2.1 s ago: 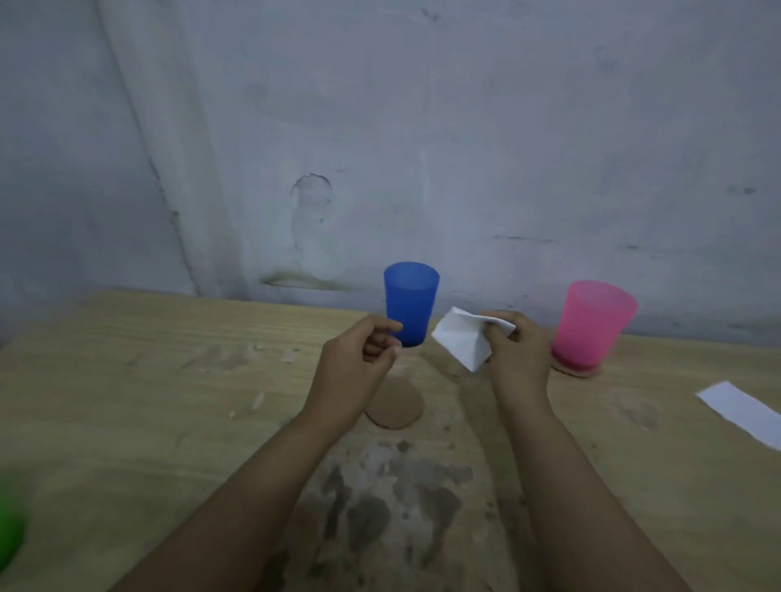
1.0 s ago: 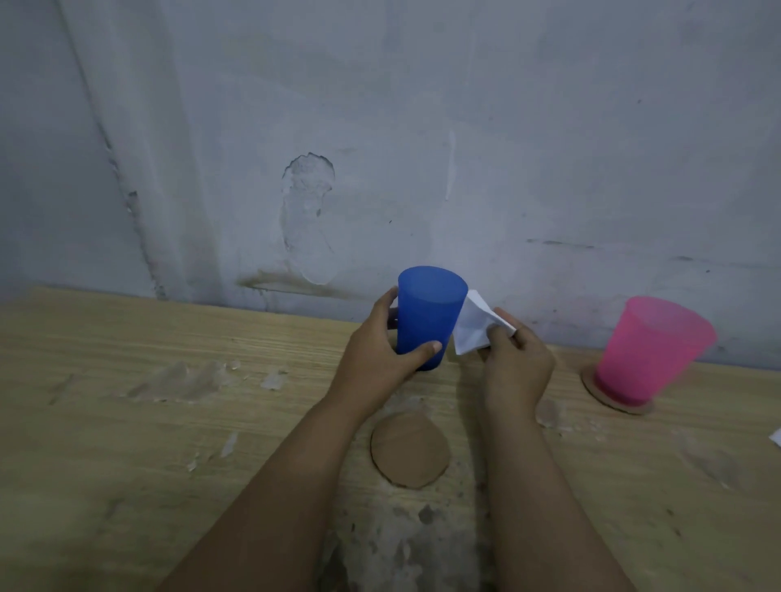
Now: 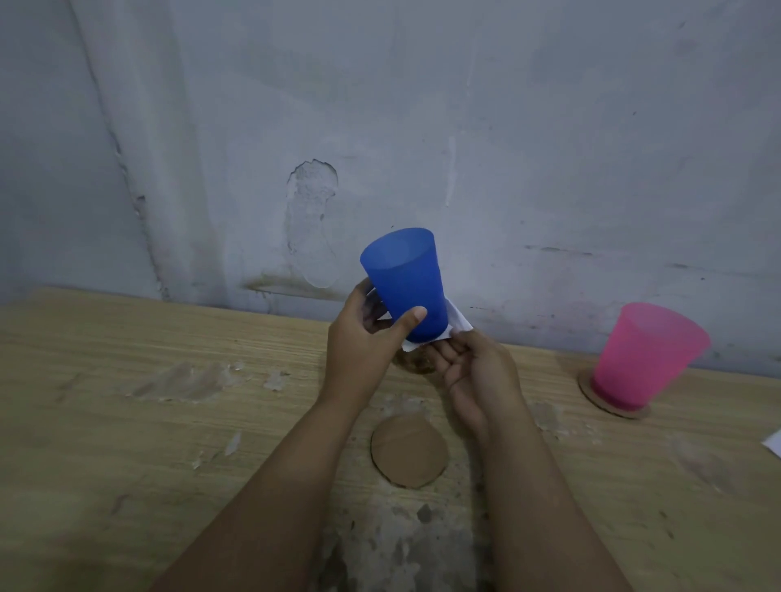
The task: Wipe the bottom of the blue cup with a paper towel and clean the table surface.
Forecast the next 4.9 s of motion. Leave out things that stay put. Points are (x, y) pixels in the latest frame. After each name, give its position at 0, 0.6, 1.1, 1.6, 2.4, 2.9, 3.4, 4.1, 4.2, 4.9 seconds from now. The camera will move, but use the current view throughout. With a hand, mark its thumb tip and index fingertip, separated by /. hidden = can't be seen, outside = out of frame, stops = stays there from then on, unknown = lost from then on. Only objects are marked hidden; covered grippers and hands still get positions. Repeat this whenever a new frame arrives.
blue plastic cup: (408, 283) (397, 281) (406, 278) (386, 270) (356, 290) (336, 312) stops
white paper towel: (449, 327) (447, 320) (445, 326) (435, 327) (435, 320) (426, 330) (442, 364) (427, 363) (428, 363) (417, 351)
left hand: (420, 310)/(391, 272) (412, 310)/(380, 272) (419, 307)/(387, 275) (404, 297)/(364, 268) (374, 305)/(333, 268) (346, 336)/(275, 298) (420, 362)/(420, 350) (396, 364)/(411, 343) (396, 365)/(414, 348) (396, 350)/(396, 338)
right hand: (447, 333)/(437, 313) (454, 332)/(440, 314) (437, 335)/(423, 312) (440, 340)/(429, 329) (449, 332)/(441, 319) (440, 327)/(433, 315) (439, 342)/(434, 336) (447, 343)/(427, 342) (447, 323)/(425, 343) (428, 351)/(448, 332)

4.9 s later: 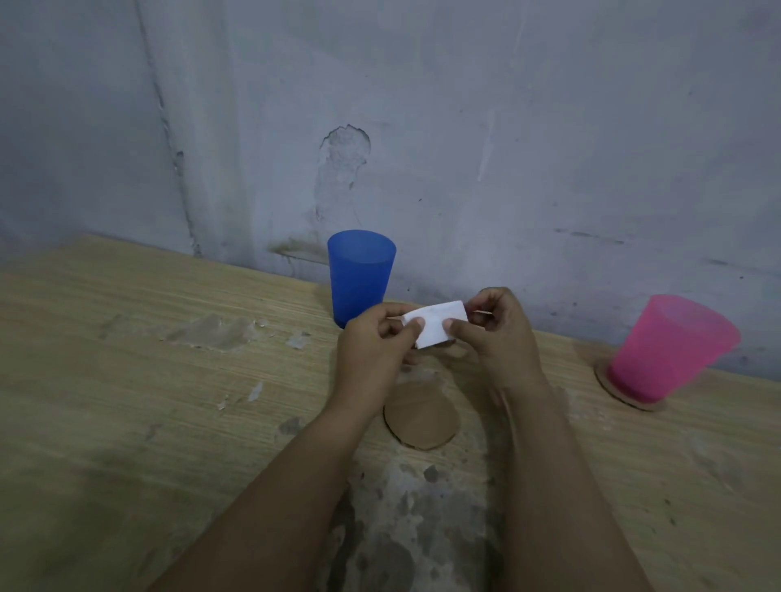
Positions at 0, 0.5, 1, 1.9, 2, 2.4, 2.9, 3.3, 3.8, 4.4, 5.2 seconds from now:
white paper towel: (436, 323) (418, 319) (452, 323) (426, 317) (412, 329) (416, 340) (444, 327) (435, 349) (435, 313) (430, 312) (434, 349)
left hand: (416, 320)/(416, 309) (408, 309)/(393, 295) (429, 364)/(418, 338) (393, 372)/(403, 330) (393, 368)/(404, 327) (393, 363)/(405, 324) (394, 364)/(406, 326) (394, 368)/(404, 327) (391, 367)/(403, 327) (391, 365)/(403, 325) (395, 371)/(401, 329)
right hand: (447, 325)/(468, 307) (431, 332)/(430, 310) (473, 330)/(468, 313) (426, 326)/(410, 305) (423, 343)/(397, 324) (425, 345)/(406, 342) (448, 339)/(433, 328) (448, 366)/(419, 341) (442, 326)/(427, 312) (439, 327)/(423, 307) (448, 372)/(425, 343)

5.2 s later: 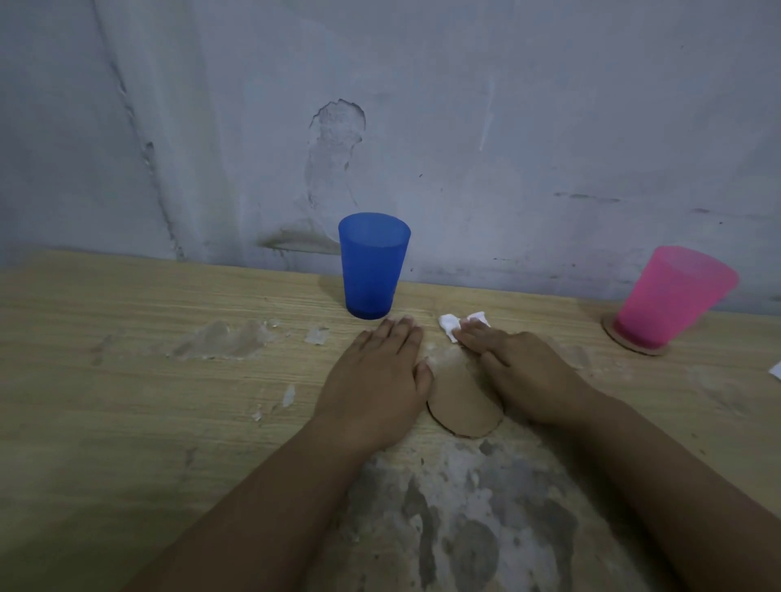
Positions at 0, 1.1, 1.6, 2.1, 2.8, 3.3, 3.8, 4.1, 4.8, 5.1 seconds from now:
white paper towel: (458, 325) (425, 311) (450, 294) (442, 316) (432, 334) (436, 332) (431, 324) (438, 320) (429, 320) (489, 311)
left hand: (426, 352)/(421, 309) (426, 352)/(420, 308) (418, 336)/(417, 293) (422, 316)/(422, 300) (410, 326)/(429, 318) (426, 319)/(428, 306) (426, 326)/(434, 305) (417, 318)/(428, 278) (429, 322)/(422, 265) (424, 350)/(433, 336)
right hand: (477, 346)/(445, 321) (449, 326)/(417, 311) (475, 303)/(442, 290) (451, 325)/(430, 312) (446, 315)/(429, 307) (434, 327)/(435, 301) (433, 302)/(428, 305) (438, 311)/(438, 298) (432, 331)/(417, 320) (489, 304)/(489, 303)

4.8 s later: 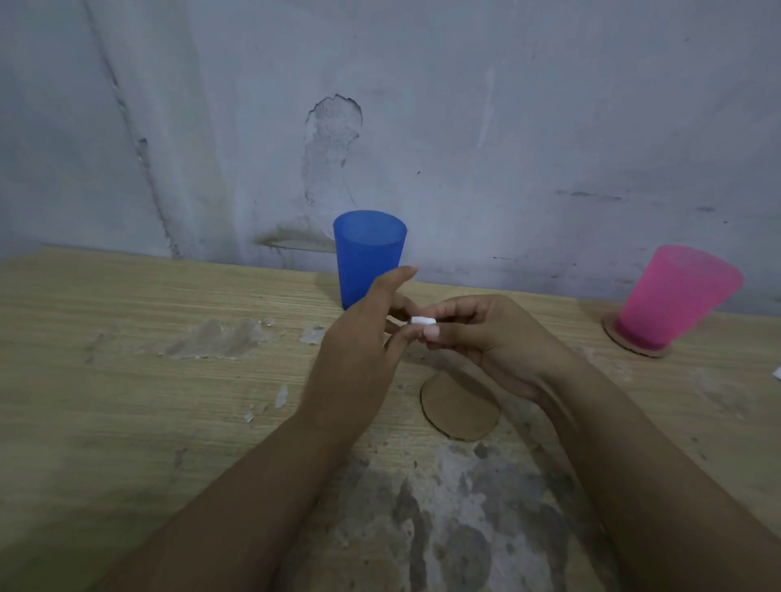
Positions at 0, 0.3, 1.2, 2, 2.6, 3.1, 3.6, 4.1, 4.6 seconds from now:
white paper towel: (423, 321) (487, 312) (450, 334) (470, 284) (458, 290) (417, 304) (484, 281) (555, 348) hidden
left hand: (424, 323)/(417, 265) (420, 351)/(430, 337) (419, 349)/(430, 337) (417, 348)/(426, 337) (418, 347)/(425, 329) (416, 348)/(422, 330) (414, 347)/(423, 329) (538, 347)/(556, 305) unknown
right hand: (426, 333)/(412, 321) (487, 305)/(487, 304) (451, 333)/(444, 332) (486, 281)/(472, 277) (465, 285)/(456, 285) (426, 301)/(417, 300) (487, 277)/(482, 277) (560, 339)/(554, 335) unknown

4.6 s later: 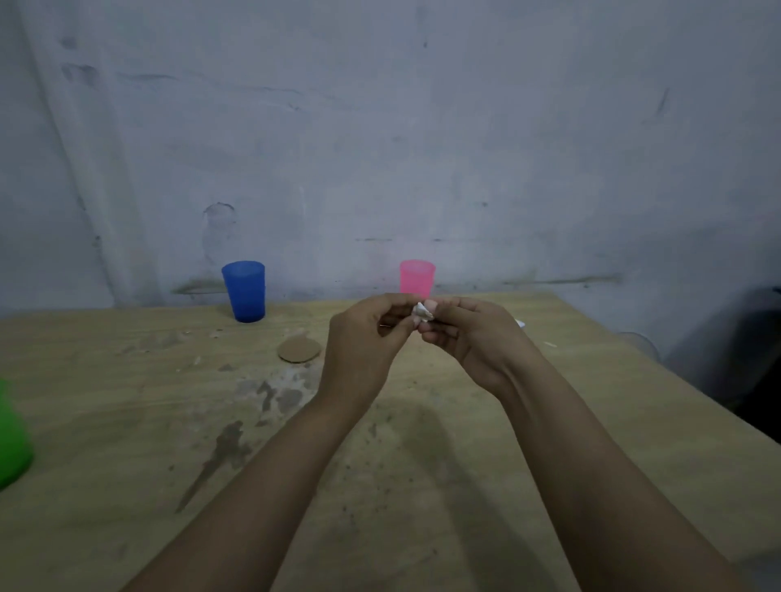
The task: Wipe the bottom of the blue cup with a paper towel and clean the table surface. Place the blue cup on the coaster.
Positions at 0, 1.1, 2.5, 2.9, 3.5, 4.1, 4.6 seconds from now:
white paper towel: (422, 312) outside hidden hidden hidden hidden hidden
left hand: (417, 319)/(428, 296) outside (606, 495)/(623, 455) (361, 397)/(369, 363) (305, 354)/(301, 331) (312, 355)/(291, 322) (309, 356)/(292, 332)
right hand: (424, 305)/(420, 309) outside (609, 481)/(593, 444) (364, 389)/(354, 357) (309, 343)/(306, 321) (266, 311)/(279, 288) (241, 298)/(259, 281)

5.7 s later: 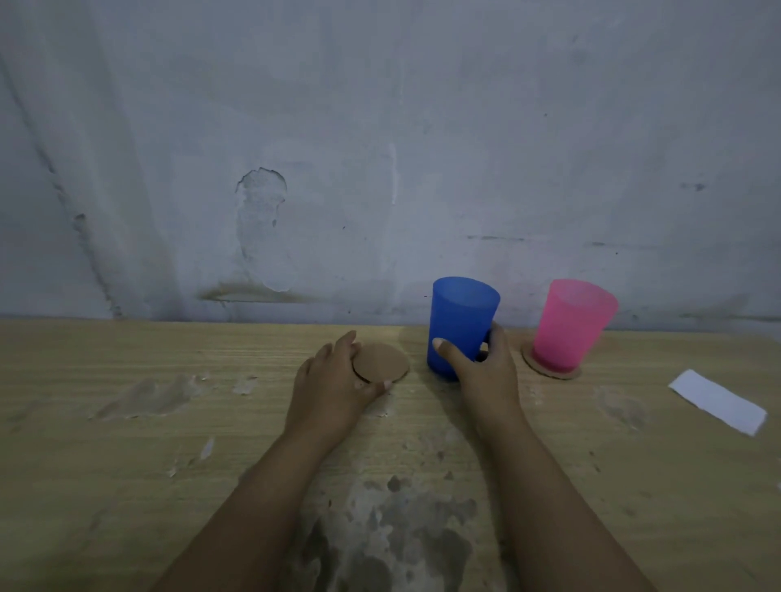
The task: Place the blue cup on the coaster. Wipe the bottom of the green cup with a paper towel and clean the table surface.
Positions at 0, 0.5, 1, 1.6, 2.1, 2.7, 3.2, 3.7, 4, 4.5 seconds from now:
blue plastic cup: (460, 325) (455, 324) (412, 307) (387, 320) stops
white paper towel: (718, 402) (718, 402) (718, 402) (718, 402) (718, 402) (718, 402) (714, 396) (735, 397) (742, 428) (603, 506)
left hand: (390, 375)/(350, 325) (390, 370)/(339, 311) (390, 368)/(335, 320) (390, 368)/(358, 344) (389, 380)/(364, 345) (682, 438)/(680, 399) (690, 388)/(674, 356) (699, 386)/(695, 352) (715, 396)/(701, 354) (580, 513)/(508, 416)
right hand: (437, 338)/(468, 314) (432, 335)/(462, 313) (390, 323)/(416, 299) (366, 344)/(395, 306) (435, 371)/(460, 319) (750, 440)/(742, 413) (714, 424)/(716, 400) (770, 415)/outside outside (627, 519)/(618, 487)

